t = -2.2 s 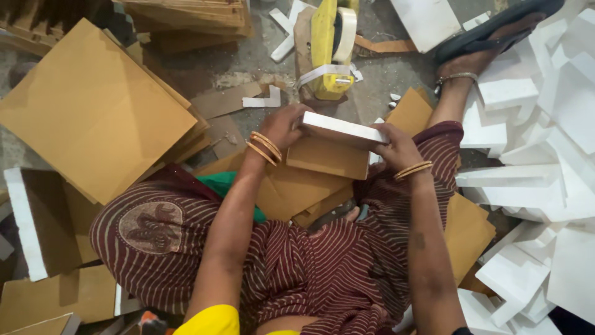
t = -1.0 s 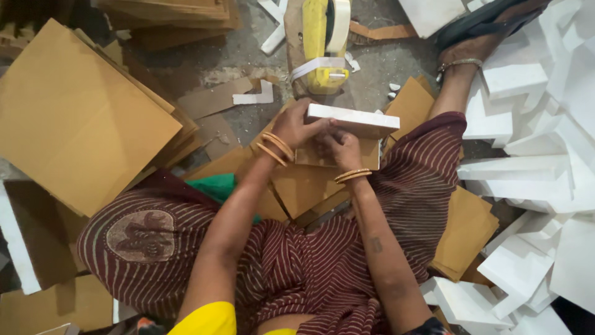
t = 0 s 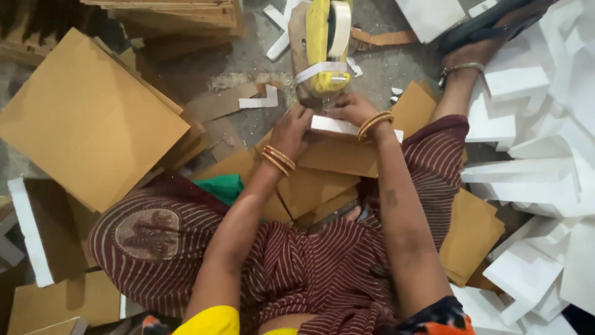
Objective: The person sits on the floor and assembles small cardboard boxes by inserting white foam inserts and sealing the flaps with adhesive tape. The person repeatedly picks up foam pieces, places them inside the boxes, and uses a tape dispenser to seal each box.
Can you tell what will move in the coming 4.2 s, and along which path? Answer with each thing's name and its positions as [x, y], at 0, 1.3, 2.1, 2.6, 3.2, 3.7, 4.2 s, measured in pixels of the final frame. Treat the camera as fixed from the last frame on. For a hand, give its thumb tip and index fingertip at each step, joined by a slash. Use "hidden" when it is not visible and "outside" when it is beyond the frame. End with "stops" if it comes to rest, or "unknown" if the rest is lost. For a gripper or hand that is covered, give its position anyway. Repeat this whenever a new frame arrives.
white foam corner piece with cardboard lining: [344, 144] [322, 133] [302, 133] [302, 136] [303, 137] [304, 139] [319, 164]
left hand: [315, 135]/[310, 119] [318, 129]/[318, 101] [309, 125]/[308, 102] [308, 121]/[310, 105] [307, 121]/[313, 106] [308, 127]/[319, 107] [330, 159]/[343, 147]
right hand: [328, 115]/[326, 114] [341, 172]/[342, 159] [355, 74]/[351, 75] [337, 134]/[334, 132] [340, 136]/[346, 133] [333, 103]/[329, 101] [352, 153]/[349, 144]

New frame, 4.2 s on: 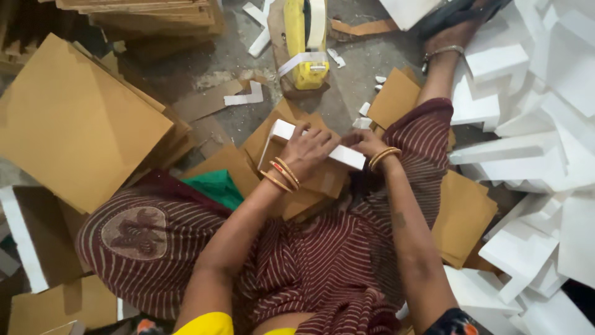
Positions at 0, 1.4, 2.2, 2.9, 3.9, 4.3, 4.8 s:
white foam corner piece with cardboard lining: [314, 158] [338, 132] [338, 131] [336, 138] [332, 146] stops
left hand: [324, 152]/[336, 140] [306, 125]/[309, 102] [320, 120]/[308, 104] [306, 125]/[304, 102] [313, 143]/[309, 116] [329, 142]/[322, 102] [321, 150]/[311, 108]
right hand: [346, 147]/[343, 138] [327, 126]/[324, 124] [315, 133]/[312, 135] [321, 98]/[323, 96] [349, 147]/[349, 119] stops

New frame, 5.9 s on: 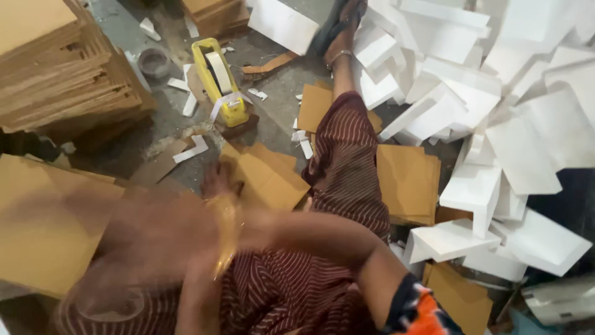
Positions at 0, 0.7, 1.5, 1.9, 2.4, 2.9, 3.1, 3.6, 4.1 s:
white foam corner piece: [425, 115] [421, 94] [262, 185] [254, 162] [234, 157] stops
brown cardboard liner sheet: [404, 182] [404, 182] [404, 182] [404, 182] [404, 182] [404, 182] [406, 176] [410, 166] [408, 152]
left hand: [242, 182]/[224, 158] [238, 175]/[224, 158] [233, 164]/[224, 166] [246, 161]/[240, 144] [234, 155]/[228, 140] [238, 156]/[230, 142] [238, 158]/[229, 143] [239, 155]/[231, 142] [230, 152]/[228, 136]
right hand: [241, 148]/[245, 136] [410, 96]/[436, 95] [286, 201]/[262, 190] [266, 195]/[251, 172] [283, 173]/[273, 153] [401, 175]/[431, 154] [408, 164]/[431, 150] [412, 174]/[413, 162] [407, 157]/[411, 148]

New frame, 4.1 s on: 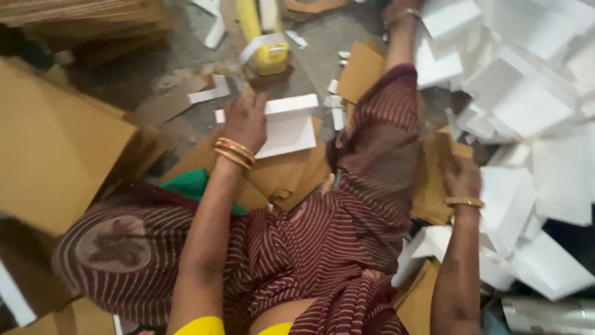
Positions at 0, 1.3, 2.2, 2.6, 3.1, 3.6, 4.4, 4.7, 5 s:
white foam corner piece: [274, 126] [267, 109] [257, 108] [247, 103] [247, 103] [248, 103] [259, 108] [268, 113] [267, 111]
brown cardboard liner sheet: [453, 160] [276, 131] [260, 128] [251, 122] [250, 122] [257, 125] [260, 125] [266, 133] [263, 132]
left hand: [262, 115]/[264, 97] [259, 118]/[254, 99] [247, 105]/[248, 93] [246, 102]/[245, 93] [246, 99]/[246, 93] [248, 101]/[247, 93] [253, 110]/[258, 89] [267, 110]/[269, 101] [266, 108]/[268, 98]
right hand: [446, 163]/[452, 155] [254, 156]/[251, 136] [295, 95]/[294, 87] [315, 56]/[303, 56] [292, 96]/[291, 97] [296, 108]/[300, 104] [293, 86]/[288, 85] [312, 102]/[304, 95] [305, 116]/[303, 98]

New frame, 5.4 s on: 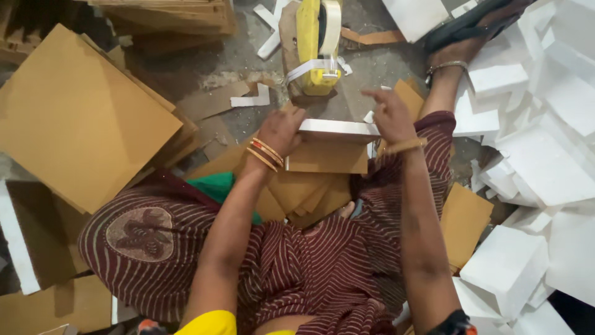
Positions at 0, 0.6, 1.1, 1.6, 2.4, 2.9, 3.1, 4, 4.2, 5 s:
white foam corner piece: [333, 134] [342, 130] [344, 129] [345, 127] [346, 143] [345, 139] [358, 106] [300, 127] stops
brown cardboard liner sheet: [328, 154] [334, 153] [336, 153] [334, 152] [336, 163] [335, 162] [353, 126] [302, 147] stops
left hand: [299, 136]/[303, 117] [311, 132]/[309, 115] [319, 127]/[310, 113] [305, 133]/[308, 112] [314, 142]/[306, 125] [316, 141]/[306, 114] [330, 136]/[308, 99] [300, 128]/[310, 110] [300, 126]/[305, 102] [302, 124]/[306, 106]
right hand: [378, 109]/[365, 93] [323, 142]/[320, 140] [319, 141]/[316, 140] [341, 110]/[345, 107] [327, 124]/[325, 123] [345, 142]/[346, 120] [377, 130]/[390, 120] [343, 61]/[339, 63] [343, 74]/[340, 75] [333, 131]/[329, 130]

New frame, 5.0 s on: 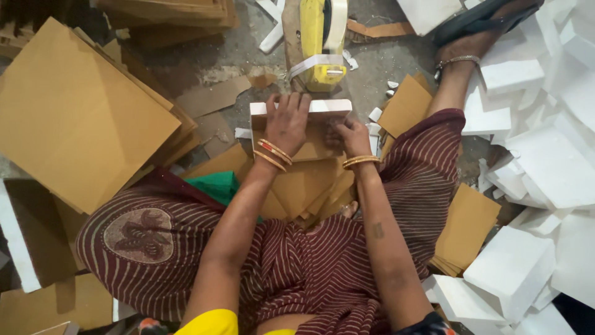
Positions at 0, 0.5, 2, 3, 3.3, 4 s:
white foam corner piece: [301, 115] [302, 115] [336, 126] [348, 123] stops
brown cardboard liner sheet: [305, 138] [305, 137] [330, 147] [339, 145] stops
left hand: [303, 115]/[307, 96] [302, 116]/[307, 98] [297, 122]/[305, 104] [315, 119]/[317, 101] [318, 123]/[314, 105] [307, 123]/[309, 108]
right hand: [334, 122]/[331, 122] [346, 117]/[352, 115] [381, 123]/[371, 101] [319, 132]/[316, 131] [319, 139]/[320, 135] [323, 95]/[322, 95]

